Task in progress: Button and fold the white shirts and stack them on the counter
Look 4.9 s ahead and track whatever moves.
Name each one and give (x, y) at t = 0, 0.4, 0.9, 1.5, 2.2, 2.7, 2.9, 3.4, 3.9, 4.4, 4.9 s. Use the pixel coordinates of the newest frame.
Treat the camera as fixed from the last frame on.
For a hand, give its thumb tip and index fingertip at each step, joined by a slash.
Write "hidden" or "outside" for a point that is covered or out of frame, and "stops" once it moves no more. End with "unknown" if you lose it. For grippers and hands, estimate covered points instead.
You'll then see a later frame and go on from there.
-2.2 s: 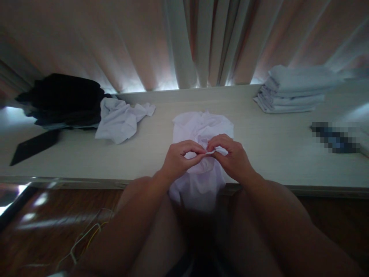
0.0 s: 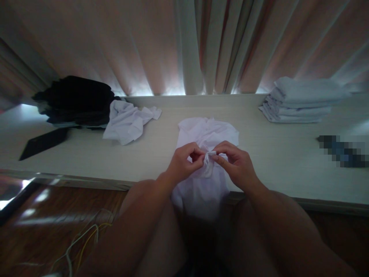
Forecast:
white long-sleeved collared shirt: (205, 169) (206, 170) (207, 169) (205, 169) (203, 165) (217, 170) (216, 171) (211, 179) (212, 181) (205, 186) (205, 182)
left hand: (204, 158)/(203, 159) (208, 158)/(210, 155) (208, 159)/(210, 157) (199, 150)/(198, 149) unknown
right hand: (213, 157)/(212, 156) (214, 156)/(213, 156) (214, 155)/(213, 155) (213, 151)/(216, 140) (333, 135)/(342, 150) (317, 148)/(313, 148) (256, 145)/(250, 142) (241, 152)/(240, 153) (243, 160)/(240, 158) (238, 157)/(240, 156) (229, 154)/(232, 156)

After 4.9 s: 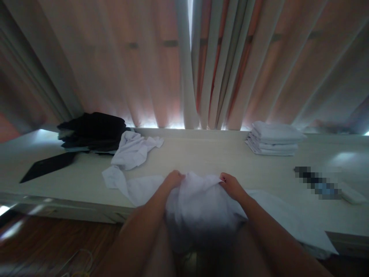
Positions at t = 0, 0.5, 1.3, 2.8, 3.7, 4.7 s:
left hand: (184, 177)/(182, 179) (189, 177)/(189, 180) (192, 172)/(188, 178) (194, 175)/(195, 172) (196, 176)/(194, 181) (199, 182)/(195, 178)
right hand: (221, 181)/(223, 184) (196, 182)/(200, 184) (208, 178)/(210, 183) (212, 174)/(212, 177) (216, 170)/(213, 176) (215, 174)/(211, 174)

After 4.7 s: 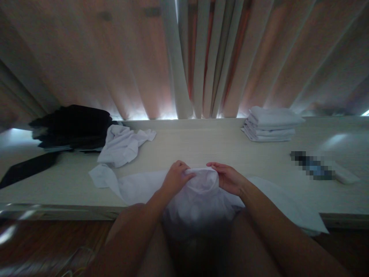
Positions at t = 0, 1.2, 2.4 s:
white long-sleeved collared shirt: (201, 204) (202, 203) (202, 185)
left hand: (195, 175)/(191, 172) (191, 180)/(192, 167) (184, 145)/(181, 148)
right hand: (212, 167)/(208, 166) (219, 164)/(217, 165) (213, 143)/(217, 145)

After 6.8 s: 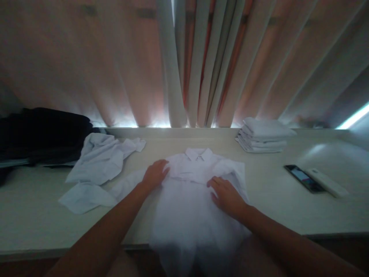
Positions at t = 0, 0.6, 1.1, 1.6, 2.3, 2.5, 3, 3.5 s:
white long-sleeved collared shirt: (197, 204) (203, 201) (210, 203) (219, 203) (219, 201) (220, 203) (217, 204) (207, 205)
left hand: (167, 167)/(167, 162) (179, 164)/(176, 163) (210, 161)/(207, 160) (244, 166)/(240, 165) (258, 166)/(250, 167) (256, 167)/(250, 167) (204, 168)/(203, 166) (181, 170)/(179, 170)
right hand: (216, 194)/(210, 188) (254, 185)/(255, 181) (257, 194)/(248, 183) (257, 193)/(251, 182) (262, 194)/(255, 187) (262, 195)/(257, 189) (257, 193)/(253, 189) (250, 193)/(246, 184)

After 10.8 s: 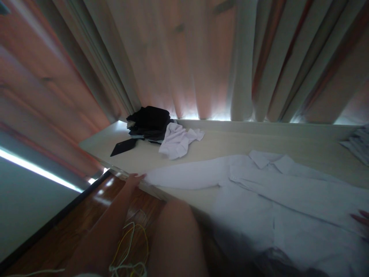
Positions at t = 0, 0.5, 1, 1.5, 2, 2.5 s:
white long-sleeved collared shirt: (277, 206) (283, 214) (292, 225) (278, 214) (274, 211) (274, 214)

